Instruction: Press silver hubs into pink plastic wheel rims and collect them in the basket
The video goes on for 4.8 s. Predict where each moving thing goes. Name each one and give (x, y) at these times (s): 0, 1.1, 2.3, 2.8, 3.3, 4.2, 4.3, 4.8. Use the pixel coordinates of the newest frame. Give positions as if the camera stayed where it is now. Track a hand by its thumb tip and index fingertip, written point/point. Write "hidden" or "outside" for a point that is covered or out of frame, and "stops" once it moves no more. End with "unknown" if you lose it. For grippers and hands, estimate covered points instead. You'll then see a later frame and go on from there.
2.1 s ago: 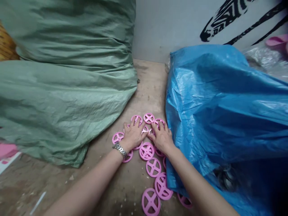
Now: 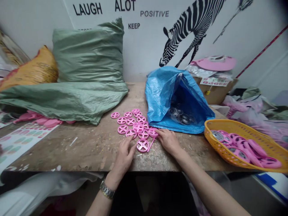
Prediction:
pink plastic wheel rim: (153, 133) (152, 151) (158, 156) (156, 151) (157, 156) (161, 159) (161, 159) (164, 164)
silver wheel hub: hidden hidden hidden (170, 142) (159, 152) (161, 162) (161, 163) (163, 168)
left hand: (135, 144)/(135, 136) (152, 148)/(150, 148) (154, 155)/(152, 154) (153, 150)/(151, 150) (159, 157)/(157, 155) (160, 163)/(161, 156) (160, 164)/(161, 156) (163, 168)/(165, 164)
right hand: (157, 135)/(154, 131) (173, 135)/(165, 129) unknown

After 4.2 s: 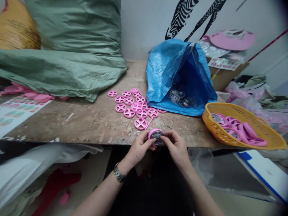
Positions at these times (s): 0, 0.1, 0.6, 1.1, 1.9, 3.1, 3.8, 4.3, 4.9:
pink plastic wheel rim: (156, 136) (156, 137) (159, 140) (161, 141) (162, 139) hidden hidden hidden hidden
pink plastic wheel rim: (153, 113) (153, 113) (153, 113) (153, 113) (153, 113) (153, 113) (157, 114) stops
silver wheel hub: (157, 138) (157, 138) (159, 143) (162, 143) (162, 141) hidden hidden hidden hidden
left hand: (156, 139)/(156, 133) (156, 139)/(157, 133) (158, 142)/(160, 139) (161, 142)/(162, 141) (161, 144)/(162, 136) (145, 127)/(141, 118) (145, 129)/(138, 115) (146, 131)/(141, 116) (146, 131)/(141, 116)
right hand: (161, 136)/(162, 137) (161, 136)/(163, 135) (162, 139)/(160, 138) (163, 138)/(163, 140) (163, 140)/(162, 139) (172, 123)/(169, 123) (160, 120)/(158, 119) (180, 104)/(182, 102) (184, 99)/(184, 102)

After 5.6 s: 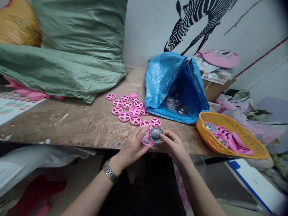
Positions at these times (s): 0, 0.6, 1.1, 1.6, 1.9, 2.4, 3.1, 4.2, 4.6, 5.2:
pink plastic wheel rim: (148, 139) (150, 138) (153, 141) (156, 146) (158, 144) (164, 148) hidden hidden hidden hidden
pink plastic wheel rim: (145, 125) (145, 125) (145, 125) (145, 125) (145, 125) (145, 125) (148, 125) (151, 132) (152, 131) (151, 133)
silver wheel hub: (156, 135) (151, 139) (154, 144) (156, 149) (158, 145) (164, 148) hidden hidden hidden hidden
left hand: (149, 144)/(151, 127) (151, 141)/(150, 132) (153, 144)/(155, 139) (155, 144)/(156, 148) (158, 150)/(159, 138) (161, 152)/(163, 139) (142, 129)/(144, 130) (149, 133)/(149, 134) stops
right hand: (160, 135)/(161, 138) (156, 138)/(159, 138) (157, 142)/(155, 139) (158, 145)/(157, 146) (160, 142)/(159, 142) (163, 147)/(162, 146) unknown

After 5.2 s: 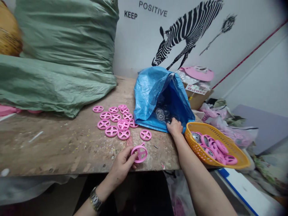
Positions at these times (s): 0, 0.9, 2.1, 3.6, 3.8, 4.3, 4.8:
pink plastic wheel rim: (139, 154) (140, 153) (143, 157) (153, 165) (154, 164) (169, 164) (217, 145)
silver wheel hub: hidden (155, 138) (144, 158) (153, 167) (154, 165) (168, 166) (217, 144)
left hand: (138, 153)/(139, 152) (141, 151)/(140, 151) (144, 159)/(146, 153) (150, 172)/(154, 159) (152, 172)/(154, 155) (157, 173)/(159, 154) (128, 142)/(126, 137)
right hand: (168, 122)/(171, 120) (159, 141)/(158, 139) (150, 172)/(144, 168) (152, 168)/(151, 167) (154, 166)/(153, 165) (174, 162)/(171, 162) (223, 144)/(224, 141)

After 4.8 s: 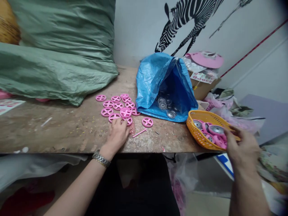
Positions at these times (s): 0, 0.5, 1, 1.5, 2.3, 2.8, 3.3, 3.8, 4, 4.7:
pink plastic wheel rim: (148, 122) (148, 122) (149, 123) (143, 136) (142, 134) (146, 137) (152, 144) (155, 152) (156, 153) (170, 156)
pink plastic wheel rim: (127, 121) (132, 128) stops
silver wheel hub: (171, 114) (171, 114) (171, 114) (171, 114) (170, 113) (148, 138) (152, 147) (155, 156) (156, 154) (169, 158)
left hand: (130, 127)/(128, 123) (133, 131)/(133, 133) (133, 131)/(135, 126) (142, 134)/(142, 136) (142, 135)/(140, 134) (147, 139)/(147, 134) (150, 146)/(153, 141) (154, 148)/(156, 149) (156, 155)/(158, 148) (155, 156)/(156, 141)
right hand: (222, 128)/(225, 126) (154, 129)/(149, 126) (152, 125)/(151, 127) (159, 121)/(157, 123) (170, 113)/(171, 114) (151, 137)/(152, 138) (154, 143)/(152, 141) (157, 148)/(155, 149) (158, 150)/(156, 149) (170, 150)/(169, 149)

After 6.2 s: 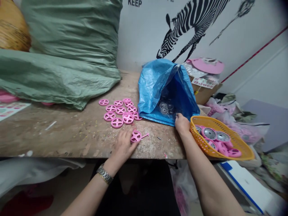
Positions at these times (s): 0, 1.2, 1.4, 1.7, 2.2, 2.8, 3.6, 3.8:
pink plastic wheel rim: (136, 137) (150, 144) (151, 146) (154, 150) (153, 152) (157, 155) (191, 143) (226, 136)
silver wheel hub: (177, 116) (151, 146) (152, 150) (154, 154) (153, 155) (157, 158) (190, 145) (225, 137)
left hand: (138, 140)/(134, 127) (150, 147)/(151, 140) (150, 148)/(152, 141) (153, 152)/(157, 148) (153, 149)/(155, 152) (156, 157)/(158, 155) (158, 153)/(158, 142) (142, 135)/(143, 128)
right hand: (176, 116)/(175, 116) (154, 145)/(155, 138) (154, 147)/(153, 143) (156, 151)/(155, 149) (155, 151)/(154, 150) (159, 151)/(158, 154) (191, 143)/(190, 141) (226, 134)/(226, 132)

